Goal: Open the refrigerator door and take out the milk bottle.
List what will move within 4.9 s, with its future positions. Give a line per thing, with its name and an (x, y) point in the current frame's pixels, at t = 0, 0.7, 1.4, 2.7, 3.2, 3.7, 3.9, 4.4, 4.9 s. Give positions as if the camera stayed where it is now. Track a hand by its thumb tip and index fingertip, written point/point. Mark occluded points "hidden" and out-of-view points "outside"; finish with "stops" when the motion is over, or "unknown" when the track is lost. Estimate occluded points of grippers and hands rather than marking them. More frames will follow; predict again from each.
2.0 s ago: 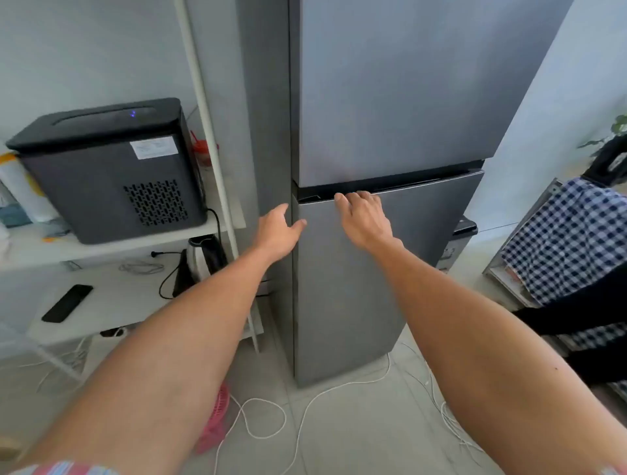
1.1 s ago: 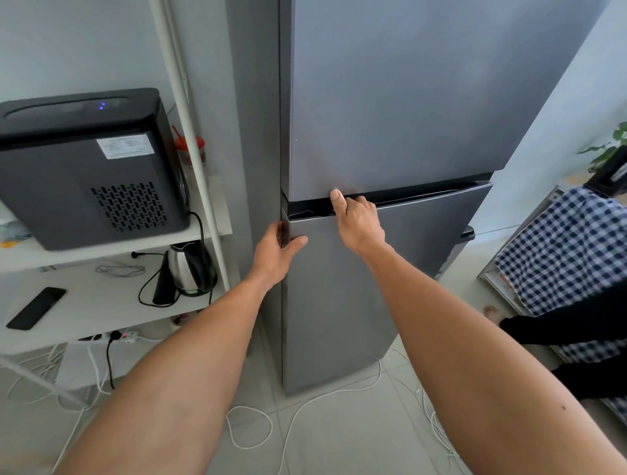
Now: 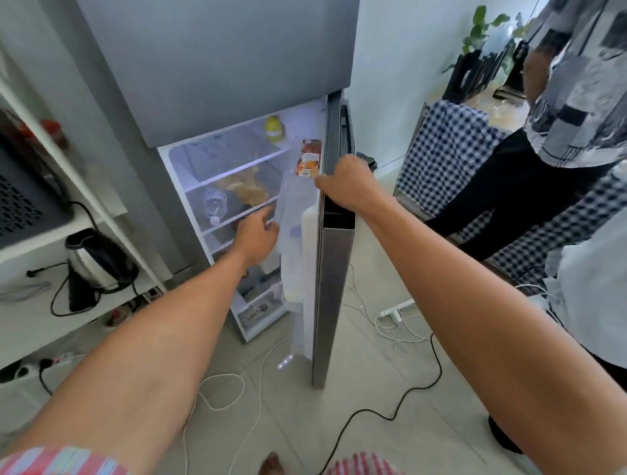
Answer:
gray lower refrigerator door: (331, 250) (373, 236) (367, 221) (366, 235) (319, 251) (276, 243) (274, 233) (273, 226) (277, 226)
white plastic milk bottle: hidden (376, 271) (371, 268) (325, 261) (236, 258) (155, 244) (143, 236) (140, 217) (143, 210)
blue bottle cap: hidden (377, 235) (377, 235) (309, 208) (234, 193) (145, 181) (127, 174) (118, 165) (122, 157)
left hand: (277, 226)/(283, 209) (379, 230)/(371, 218) (361, 244)/(362, 270) (300, 216)/(308, 229) (214, 203)/(221, 225) (128, 192)/(137, 221) (112, 191)/(119, 220) (107, 182)/(108, 207) (111, 172)/(112, 200)
right hand: (326, 180)/(341, 187) (458, 177)/(456, 188) (443, 169)/(450, 188) (433, 172)/(438, 192) (331, 197)/(331, 197) (218, 185)/(233, 187) (205, 181)/(214, 164) (208, 181)/(195, 151) (205, 187)/(191, 165)

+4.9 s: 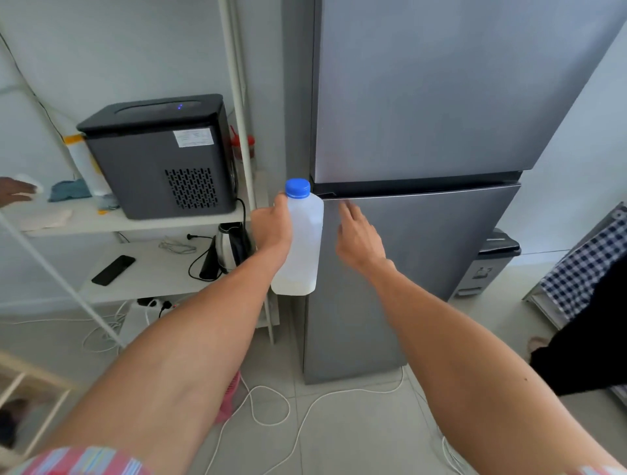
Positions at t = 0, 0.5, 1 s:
white plastic milk bottle: (298, 240) (316, 251) (373, 268)
blue bottle cap: (297, 187) (313, 192) (379, 206)
left hand: (284, 197)/(276, 220) (300, 203)/(291, 230) (365, 219)/(355, 243)
right hand: (347, 229)/(342, 206) (337, 256)/(317, 267) (395, 279)/(374, 287)

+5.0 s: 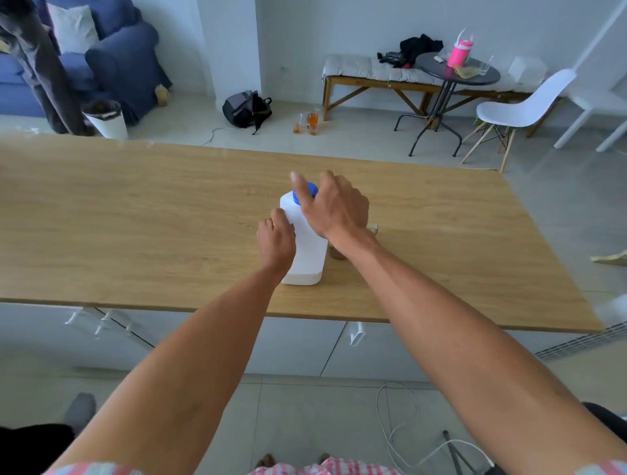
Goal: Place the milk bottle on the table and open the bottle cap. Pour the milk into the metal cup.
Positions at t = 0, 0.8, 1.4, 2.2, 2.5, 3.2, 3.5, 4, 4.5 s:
blue bottle cap: (305, 193) (303, 190) (304, 191) (305, 189) (303, 191) (355, 240) (347, 272) (343, 278) (343, 278)
metal cup with handle: (339, 252) (339, 252) (339, 252) (339, 252) (339, 252) (339, 252) (339, 252) (339, 252) (346, 231)
right hand: (300, 172)/(322, 194) (290, 189)/(322, 201) (288, 191)/(323, 193) (285, 193)/(314, 180) (302, 199)/(294, 194) (342, 244)/(354, 232) (337, 284)/(343, 266) (358, 249)/(358, 245) (366, 226)/(362, 235)

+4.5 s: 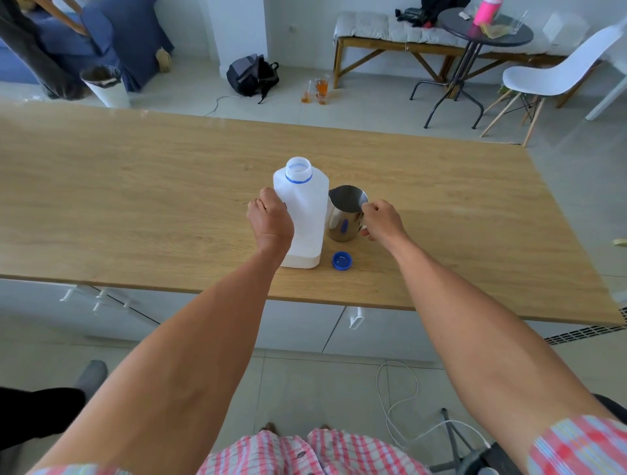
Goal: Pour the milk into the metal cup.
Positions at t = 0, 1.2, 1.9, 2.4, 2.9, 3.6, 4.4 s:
white plastic milk bottle: (301, 216) (286, 228) (285, 225) (273, 220) (271, 215) stops
left hand: (269, 197)/(273, 210) (298, 168)/(289, 189) (309, 181)/(303, 200) (312, 184)/(305, 197) (312, 181)/(306, 192) stops
right hand: (369, 207)/(365, 216) (358, 230)/(348, 231) stops

